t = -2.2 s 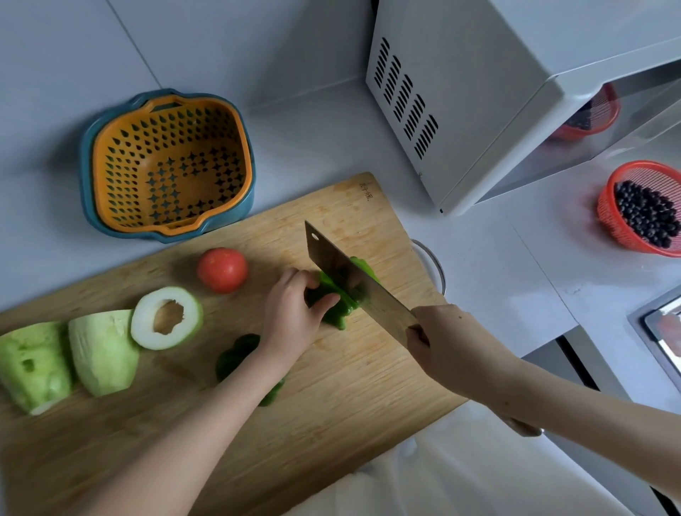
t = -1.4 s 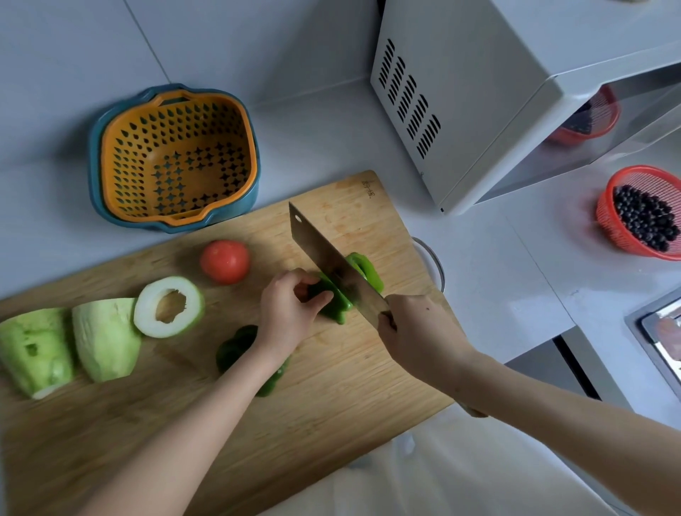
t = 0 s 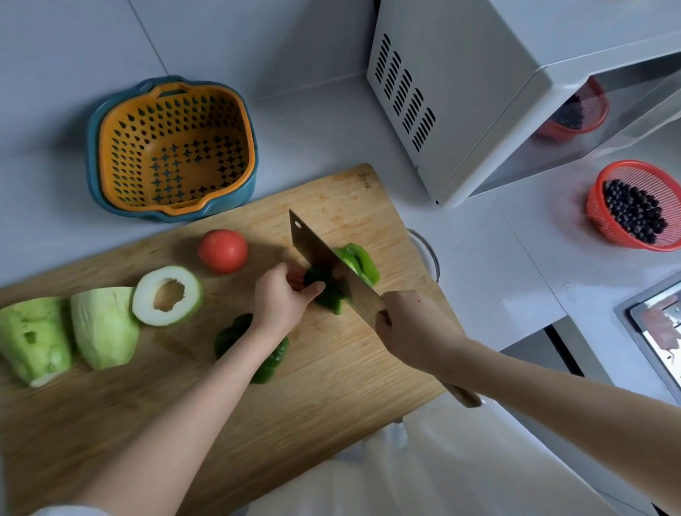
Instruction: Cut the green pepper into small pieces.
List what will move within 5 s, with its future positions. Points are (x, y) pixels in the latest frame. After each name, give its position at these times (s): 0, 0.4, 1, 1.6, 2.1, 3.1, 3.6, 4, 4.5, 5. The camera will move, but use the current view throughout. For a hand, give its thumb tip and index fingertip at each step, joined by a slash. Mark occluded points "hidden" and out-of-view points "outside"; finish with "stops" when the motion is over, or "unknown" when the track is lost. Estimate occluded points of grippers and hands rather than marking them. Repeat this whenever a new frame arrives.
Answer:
steel kitchen cleaver: (349, 284) (349, 272) (354, 286) (328, 268) (350, 268) (347, 281) (334, 267) (347, 283) (350, 287) (336, 269)
green pepper half: (338, 279) (342, 281) (343, 280) (343, 276) (343, 281) (350, 278) stops
left hand: (325, 282)/(308, 277) (333, 282)/(322, 282) (330, 292)/(317, 290) (329, 288)/(319, 288) (336, 285)/(317, 284) (331, 287)/(325, 295) stops
right hand: (383, 309)/(390, 328) (378, 305)/(377, 323) (386, 315)/(400, 337) (358, 301)/(364, 316) (380, 299)/(389, 320) (382, 313)/(388, 331) (359, 297)/(367, 315) (381, 314)/(395, 337) (383, 320)/(394, 338) (356, 295)/(363, 315)

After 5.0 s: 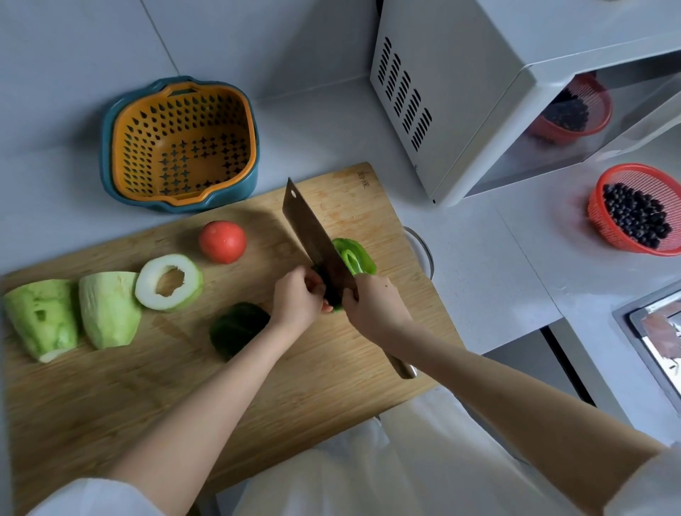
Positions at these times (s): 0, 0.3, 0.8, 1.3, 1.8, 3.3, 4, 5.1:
steel kitchen cleaver: (329, 261) (339, 267) (332, 299) (309, 339) (283, 352) (246, 353) (260, 369) (255, 380)
green pepper half: (238, 330) (238, 330) (238, 330) (254, 349) (252, 365) (260, 360) (255, 364) (260, 362)
left hand: (320, 283)/(322, 286) (314, 285)/(314, 289) (225, 335)/(215, 319) (260, 354)/(224, 337) (252, 359)/(227, 346) (251, 356)/(217, 364) (250, 359)/(229, 362) (244, 367)/(219, 370)
right hand: (348, 287)/(353, 306) (373, 300)/(388, 323) (387, 327)/(385, 343) (352, 352)/(368, 373) (325, 358)/(338, 380) (293, 368)/(298, 388) (307, 381)/(320, 407) (304, 395)/(314, 421)

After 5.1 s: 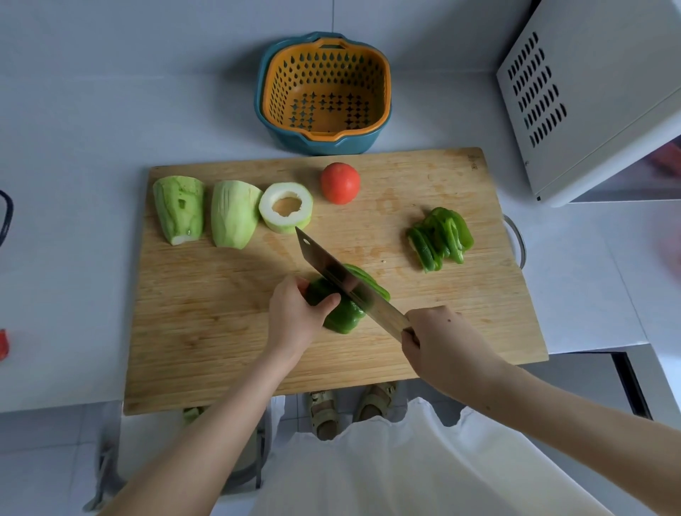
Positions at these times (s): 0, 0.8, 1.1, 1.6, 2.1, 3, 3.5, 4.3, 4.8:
steel kitchen cleaver: (366, 297) (353, 282) (358, 293) (334, 286) (349, 295) (327, 282) (341, 302) (322, 285) (332, 299)
left hand: (337, 295)/(313, 293) (332, 298)/(315, 290) (332, 298)/(321, 293) (329, 297)/(318, 290) (325, 300)/(311, 299) (322, 304)/(309, 301) (322, 304)/(310, 301) (321, 308)/(309, 303) (317, 310)/(305, 306)
right hand: (404, 324)/(418, 343) (392, 314)/(401, 331) (395, 324)/(404, 342) (371, 317)/(375, 332) (388, 327)/(399, 347) (359, 316)/(365, 333) (380, 335)/(391, 355) (355, 320)/(359, 336) (368, 332)/(379, 355)

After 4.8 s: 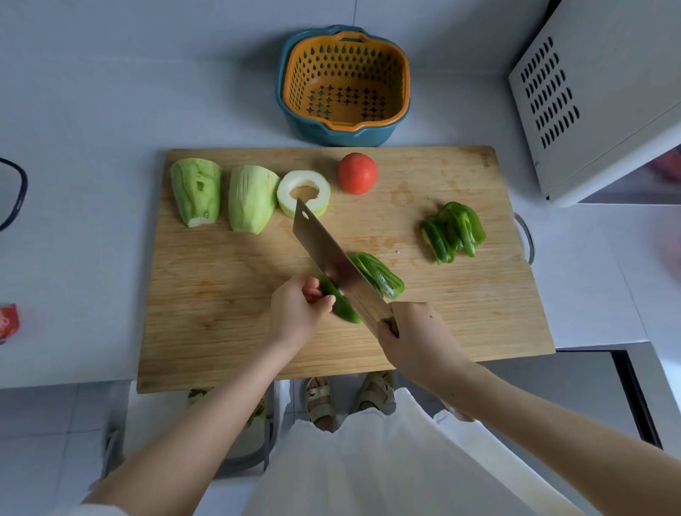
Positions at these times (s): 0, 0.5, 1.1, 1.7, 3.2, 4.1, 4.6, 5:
steel kitchen cleaver: (352, 283) (354, 294) (341, 280) (365, 288) (340, 283) (448, 262) (423, 268) (415, 266)
green pepper half: (359, 286) (360, 285) (360, 285) (359, 287) (363, 281) (374, 269) (363, 277) (361, 273)
left hand: (332, 297)/(321, 292) (334, 296)/(324, 291) (334, 295)/(325, 289) (338, 297)/(323, 278) (321, 293)/(325, 299) (398, 272)/(345, 230) (368, 302)/(349, 226) (383, 295)/(351, 236)
right hand: (386, 317)/(399, 338) (392, 330)/(402, 348) (376, 317)/(384, 332) (399, 327)/(411, 349) (374, 318)/(384, 339) (479, 303)/(496, 325) (452, 306)/(463, 324) (449, 302)/(454, 318)

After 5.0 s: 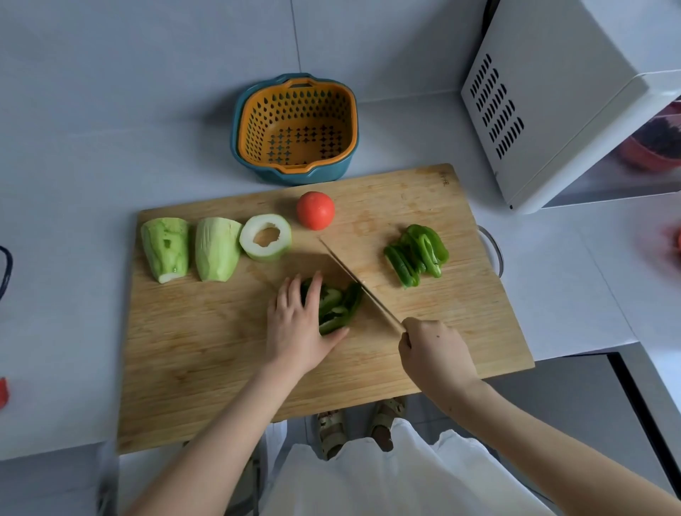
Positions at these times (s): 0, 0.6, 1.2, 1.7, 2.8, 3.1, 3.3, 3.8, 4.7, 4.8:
steel kitchen cleaver: (372, 297) (412, 280) (492, 221) (472, 207) (438, 224) (421, 218) (435, 215) (424, 213) (437, 226) (428, 224)
green pepper half: (416, 253) (416, 253) (419, 237) (418, 239) stops
green pepper half: (329, 306) (306, 313) stops
left hand: (350, 328)/(314, 272) (369, 295)/(339, 265) (448, 230)/(395, 220) (421, 245)/(414, 194) (389, 221)/(390, 235) (393, 225)/(394, 235) stops
right hand: (411, 329)/(414, 346) (449, 321)/(457, 345) (528, 253)/(547, 263) (508, 237)/(522, 242) (471, 253)/(477, 265) (455, 250)/(458, 258) (464, 248)/(473, 260) (451, 247)/(459, 254) (466, 252)/(473, 264) (459, 251)/(463, 261)

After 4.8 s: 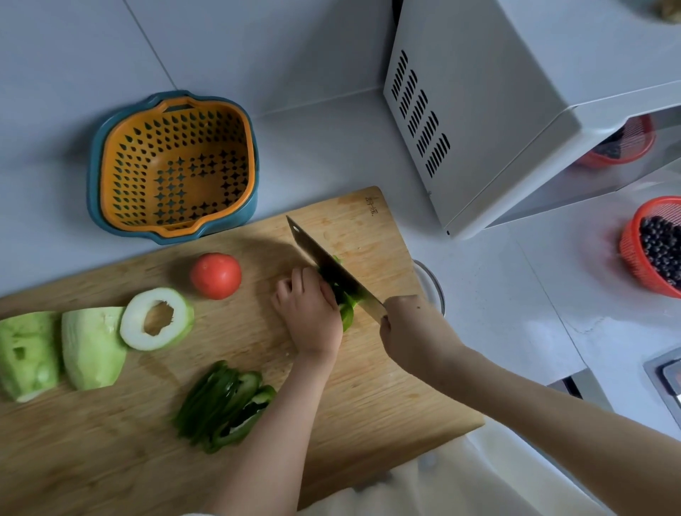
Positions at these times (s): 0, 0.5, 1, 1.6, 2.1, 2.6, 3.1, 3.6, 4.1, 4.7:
steel kitchen cleaver: (350, 284) (352, 288) (353, 288) (350, 291) (345, 275) (342, 293) (350, 282) (348, 306) (326, 281) (325, 283)
left hand: (314, 281)/(320, 287) (312, 282)/(317, 286) (306, 279)/(310, 286) (306, 282)/(309, 285) (307, 281)/(310, 287) (310, 285)/(309, 286) (305, 279)/(311, 288) (296, 291)/(302, 292) (301, 293)/(304, 291) (303, 293)/(303, 290)
right hand: (390, 312)/(393, 331) (391, 321)/(399, 342) (389, 323)/(397, 346) (390, 323)/(397, 345) (376, 309)/(380, 329) (386, 327)/(389, 344) (382, 318)/(394, 340) (390, 337)/(397, 362) (363, 317)/(370, 336) (361, 321)/(366, 341)

